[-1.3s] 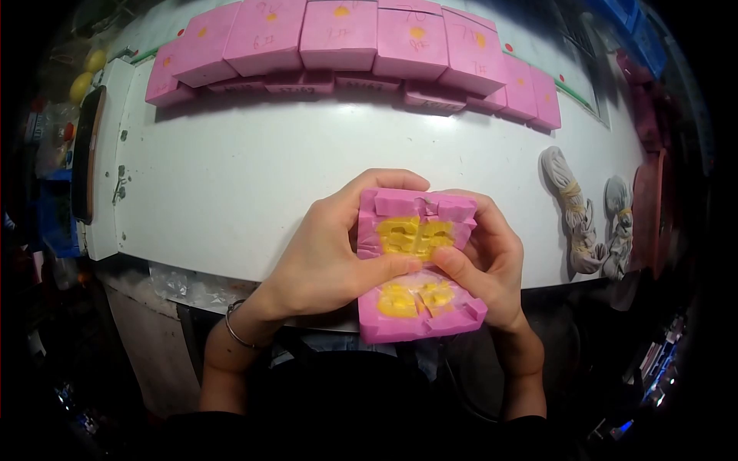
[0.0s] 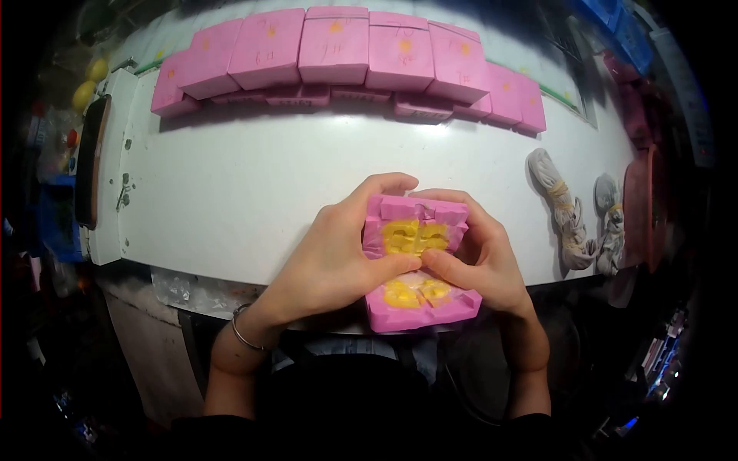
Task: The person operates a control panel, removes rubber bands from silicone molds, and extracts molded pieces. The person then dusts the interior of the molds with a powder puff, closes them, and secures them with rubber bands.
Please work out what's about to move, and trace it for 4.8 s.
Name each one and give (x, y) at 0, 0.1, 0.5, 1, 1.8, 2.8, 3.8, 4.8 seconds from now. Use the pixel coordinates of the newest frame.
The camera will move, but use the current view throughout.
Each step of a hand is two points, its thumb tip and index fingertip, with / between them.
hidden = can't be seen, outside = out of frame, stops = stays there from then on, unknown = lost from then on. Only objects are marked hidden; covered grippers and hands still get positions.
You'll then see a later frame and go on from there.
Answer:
pink silicone mold with yellow cavity: (420, 263) (423, 265) (440, 289) (439, 317) (465, 278) (327, 196) (152, 10) hidden
pink silicone mold block: (458, 63) (458, 63) (458, 63) (458, 63) (458, 63) (458, 63) (458, 63) (495, 102)
left hand: (413, 265)/(412, 191) (413, 265)/(413, 192) (415, 273)/(417, 213) (405, 263)/(409, 227) (402, 273)/(413, 210) (226, 146)/(320, 128) (168, 16)/(143, 20) (373, 80)/(422, 89)
right hand: (426, 258)/(419, 199) (428, 252)/(420, 202) (433, 244)/(425, 219) (439, 286)/(459, 265) (532, 250)/(550, 186) unknown

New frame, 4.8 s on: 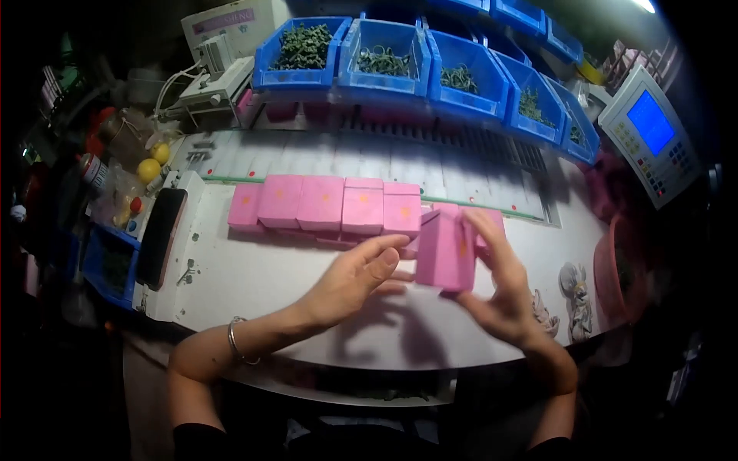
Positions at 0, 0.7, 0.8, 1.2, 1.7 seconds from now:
pink silicone mold block: (446, 249) (397, 327) (396, 328) (397, 332) (393, 341)
thin dark rubber band: (430, 217) (395, 316) (395, 319) (412, 329) (430, 313)
left hand: (387, 250)/(411, 243) (424, 345)/(409, 302) (421, 348)/(409, 304) (411, 349)/(410, 325) (402, 357)/(388, 340)
right hand: (446, 292)/(464, 218) (425, 331)/(427, 305) (426, 319)/(428, 304) (433, 328)/(431, 322) (434, 314)/(433, 313)

